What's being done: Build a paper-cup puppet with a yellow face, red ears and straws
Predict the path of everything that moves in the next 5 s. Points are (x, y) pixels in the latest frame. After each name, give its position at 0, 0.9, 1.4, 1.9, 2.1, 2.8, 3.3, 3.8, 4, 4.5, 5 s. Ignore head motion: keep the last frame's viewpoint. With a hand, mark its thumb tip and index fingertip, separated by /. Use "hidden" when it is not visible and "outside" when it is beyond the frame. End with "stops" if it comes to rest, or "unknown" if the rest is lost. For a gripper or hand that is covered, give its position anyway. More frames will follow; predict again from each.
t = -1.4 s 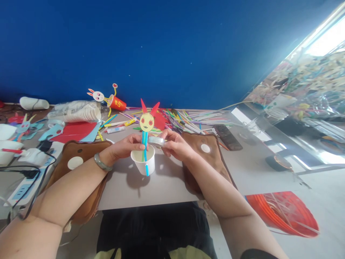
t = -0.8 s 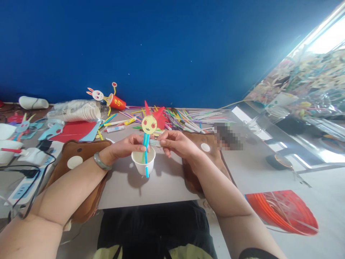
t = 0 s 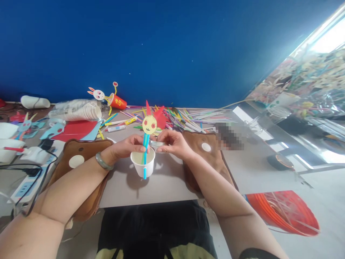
paper-cup puppet with yellow face, red ears and blue straws: (145, 153) (143, 154) (140, 154) (142, 154) (141, 154) (142, 152) (141, 150) stops
roll of clear tape: (157, 145) (155, 146) (155, 146) (156, 146) (155, 146) (155, 142) (155, 141) (154, 141) stops
left hand: (147, 150)/(148, 153) (145, 150)/(146, 152) (142, 149)/(145, 152) (144, 149)/(146, 151) (142, 148)/(145, 150) (144, 146)/(145, 149) (144, 144)/(145, 148) (144, 143)/(145, 146) stops
right hand: (157, 150)/(161, 142) (158, 148)/(159, 147) (162, 149)/(157, 148) (160, 147)/(157, 145) (161, 149)/(157, 145) (158, 144)/(158, 143) (160, 145)/(156, 143) (159, 144)/(156, 142) (159, 144)/(156, 141) (160, 142)/(156, 139) (159, 140)/(156, 140)

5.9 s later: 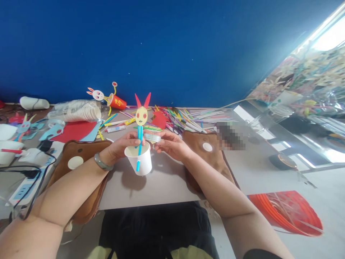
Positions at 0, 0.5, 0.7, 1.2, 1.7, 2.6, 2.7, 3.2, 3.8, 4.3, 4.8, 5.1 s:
paper-cup puppet with yellow face, red ears and blue straws: (140, 148) (140, 150) (141, 150) (142, 149) (144, 150) (146, 152) (146, 150) (144, 151) stops
roll of clear tape: (153, 138) (154, 140) (154, 139) (155, 137) (158, 138) (159, 140) (158, 141) stops
left hand: (142, 143)/(144, 146) (143, 144)/(145, 146) (143, 144)/(145, 147) (144, 143)/(148, 146) (146, 144)/(149, 149) (149, 146)/(150, 147) (148, 146)/(149, 147) (146, 146)/(149, 148) (147, 146)/(149, 147) (146, 144)/(148, 147) stops
right hand: (159, 143)/(156, 138) (158, 143)/(156, 140) (159, 140)/(157, 139) (163, 132)/(159, 131) (160, 133)/(163, 129) (155, 143)/(157, 133) (154, 144)/(157, 137) (159, 148)/(159, 143) (163, 143)/(160, 145) (162, 142)/(158, 143) (164, 140)/(160, 141) (164, 142)/(160, 140)

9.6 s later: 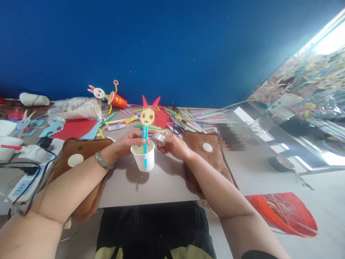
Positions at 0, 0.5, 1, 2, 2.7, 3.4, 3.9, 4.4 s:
left hand: (146, 141)/(150, 143) (146, 141)/(149, 144) (145, 139)/(154, 134) (147, 140)/(148, 143) (148, 140)/(149, 144) (148, 140)/(149, 142) (147, 140)/(154, 136) (146, 141)/(153, 140)

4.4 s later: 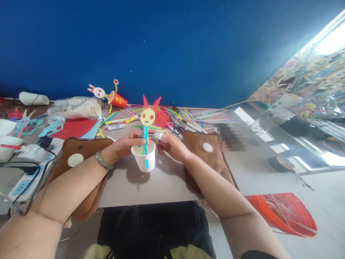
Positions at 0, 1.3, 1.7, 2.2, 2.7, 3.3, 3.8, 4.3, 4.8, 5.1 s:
paper-cup puppet with yellow face, red ears and blue straws: (145, 147) (145, 150) (146, 152) (146, 154) (142, 152) (143, 151) (144, 152) (145, 154) stops
roll of clear tape: (157, 137) (157, 143) stops
left hand: (146, 141)/(153, 139) (148, 144)/(152, 146) (149, 147)/(151, 149) (150, 150)/(151, 151) (145, 146)/(152, 144) (146, 145)/(152, 144) (148, 146)/(151, 148) (148, 148)/(151, 150) stops
right hand: (161, 135)/(164, 144) (162, 145)/(162, 148) (160, 143)/(166, 149) (160, 143)/(164, 147) (165, 145)/(160, 146) (162, 143)/(160, 144) stops

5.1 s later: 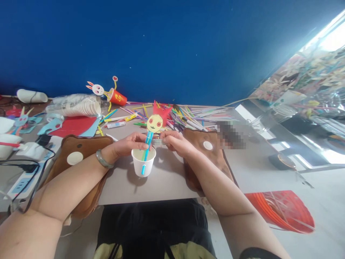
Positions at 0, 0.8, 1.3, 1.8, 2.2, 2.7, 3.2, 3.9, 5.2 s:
right hand: (163, 139)/(163, 142) (164, 140)/(162, 141) (164, 140)/(162, 143) (155, 144)/(161, 143) (160, 142)/(160, 141) (158, 146)/(160, 142) (160, 145)/(159, 142) (161, 143)/(161, 143) (158, 137)/(162, 143)

